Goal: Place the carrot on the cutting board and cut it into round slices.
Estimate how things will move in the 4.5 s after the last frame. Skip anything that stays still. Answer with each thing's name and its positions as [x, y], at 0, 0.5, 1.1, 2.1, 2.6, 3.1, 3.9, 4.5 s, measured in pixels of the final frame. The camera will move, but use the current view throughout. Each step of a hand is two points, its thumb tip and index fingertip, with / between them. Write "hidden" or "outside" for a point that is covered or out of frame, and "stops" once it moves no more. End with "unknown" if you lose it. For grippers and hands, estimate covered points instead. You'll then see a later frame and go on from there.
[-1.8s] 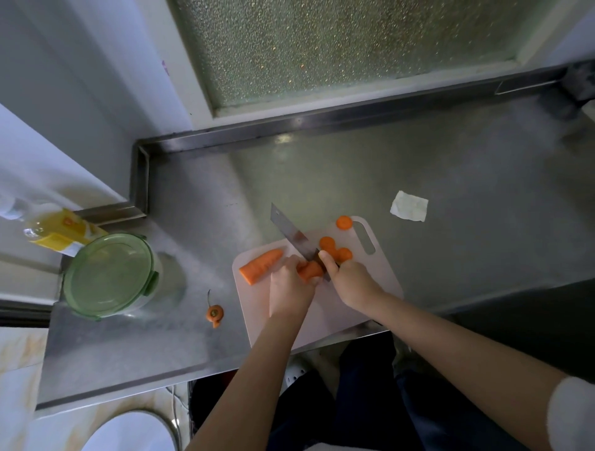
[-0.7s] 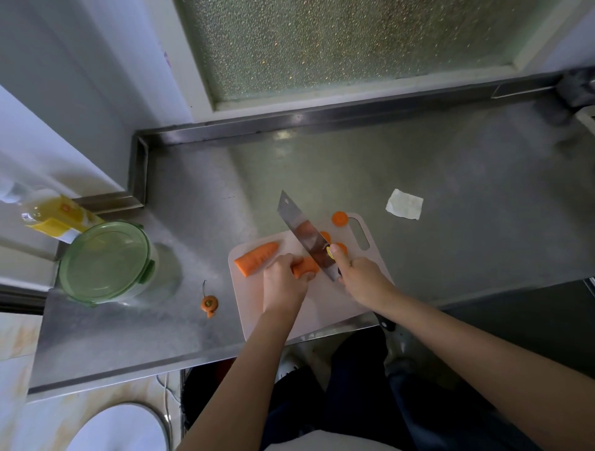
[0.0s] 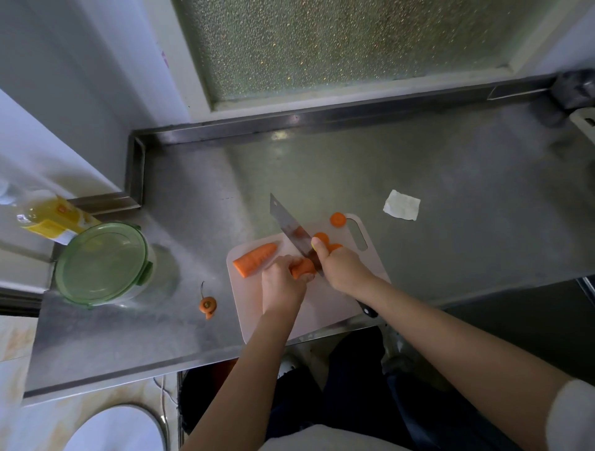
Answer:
kitchen knife with black handle: [304, 243] [315, 254] [303, 249] [315, 248] [314, 254] [305, 247] [307, 252] [315, 244]
right hand: [315, 238]/[318, 263] [332, 257]/[335, 278] [320, 257]/[316, 284] [328, 242]/[339, 280] [328, 250]/[340, 287] [322, 243]/[315, 268] [322, 258]/[325, 287] [330, 242]/[342, 283]

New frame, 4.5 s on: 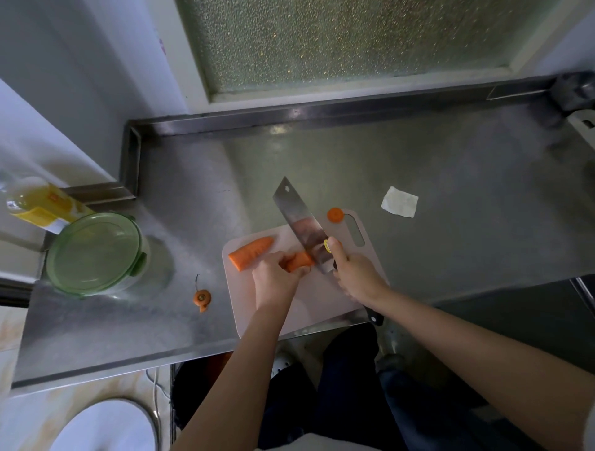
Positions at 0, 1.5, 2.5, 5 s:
kitchen knife with black handle: [312, 238] [296, 240] [299, 250] [303, 254]
right hand: [328, 236]/[338, 278] [329, 249]/[341, 228] [313, 260]/[321, 280] [318, 255]/[327, 269]

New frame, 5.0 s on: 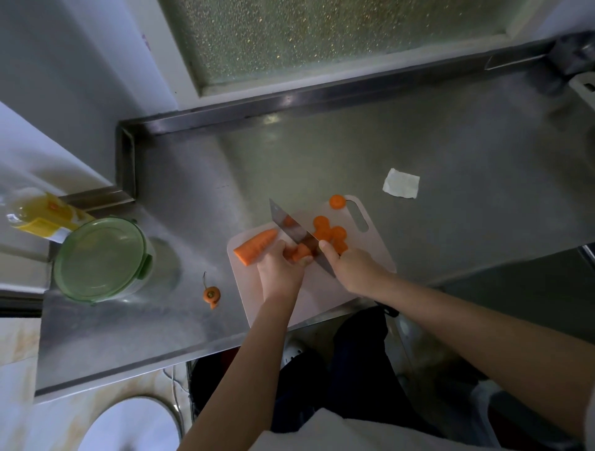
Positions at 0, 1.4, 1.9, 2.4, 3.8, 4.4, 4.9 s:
kitchen knife with black handle: [308, 244] [300, 231] [305, 236] [307, 239] [308, 248] [304, 247] [313, 254]
right hand: [323, 244]/[333, 257] [313, 228]/[322, 265] [318, 236]/[328, 262] [325, 244]/[333, 255] [342, 273]/[348, 236] [315, 252]/[320, 281] [322, 261]/[340, 296]

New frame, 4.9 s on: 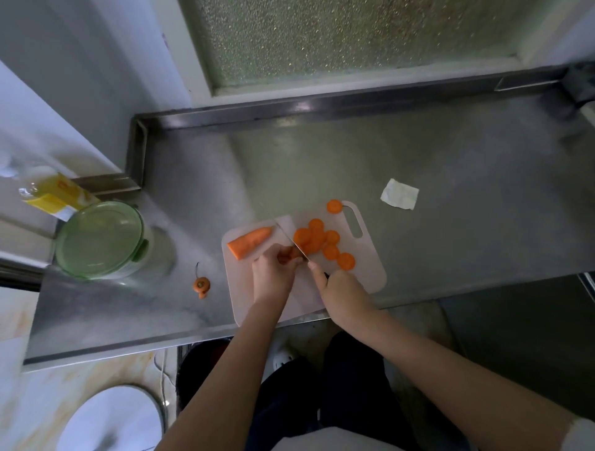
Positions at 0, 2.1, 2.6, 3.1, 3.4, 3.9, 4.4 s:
kitchen knife with black handle: [302, 253] [301, 237] [296, 233] [296, 237] [290, 231] [291, 230] [300, 232]
right hand: [310, 261]/[325, 297] [317, 240]/[327, 275] [300, 227]/[308, 242] [310, 242]/[315, 264] [303, 236]/[304, 257] [306, 236]/[312, 257] [315, 232]/[324, 270]

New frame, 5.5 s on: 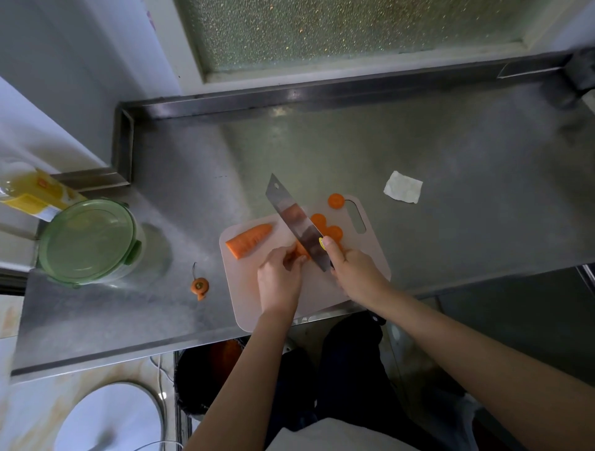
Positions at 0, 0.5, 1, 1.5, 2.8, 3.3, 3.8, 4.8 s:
kitchen knife with black handle: [307, 234] [298, 229] [312, 247] [293, 231] [305, 236] [299, 232] stops
right hand: [325, 235]/[334, 279] [313, 233]/[310, 247] [331, 255]/[333, 277] [306, 237]/[310, 273] [326, 240]/[331, 278] [319, 235]/[316, 260] [322, 241]/[320, 250] [317, 232]/[328, 276]

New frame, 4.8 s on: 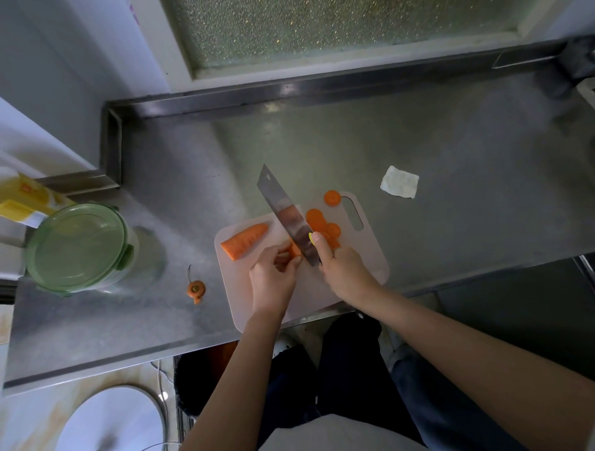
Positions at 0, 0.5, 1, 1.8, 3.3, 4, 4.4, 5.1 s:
kitchen knife with black handle: [297, 228] [297, 230] [290, 234] [301, 233] [287, 222] [288, 224] [295, 232] [292, 232]
left hand: [296, 257]/[291, 246] [294, 253]/[287, 258] [289, 252]/[285, 247] [293, 250]/[288, 242] [298, 247]/[290, 240] stops
right hand: [314, 231]/[326, 275] [315, 238]/[325, 280] [306, 239]/[311, 266] [323, 246]/[328, 286] [303, 225]/[310, 267] [303, 231]/[307, 264] [311, 240]/[304, 248] [305, 241]/[309, 260]

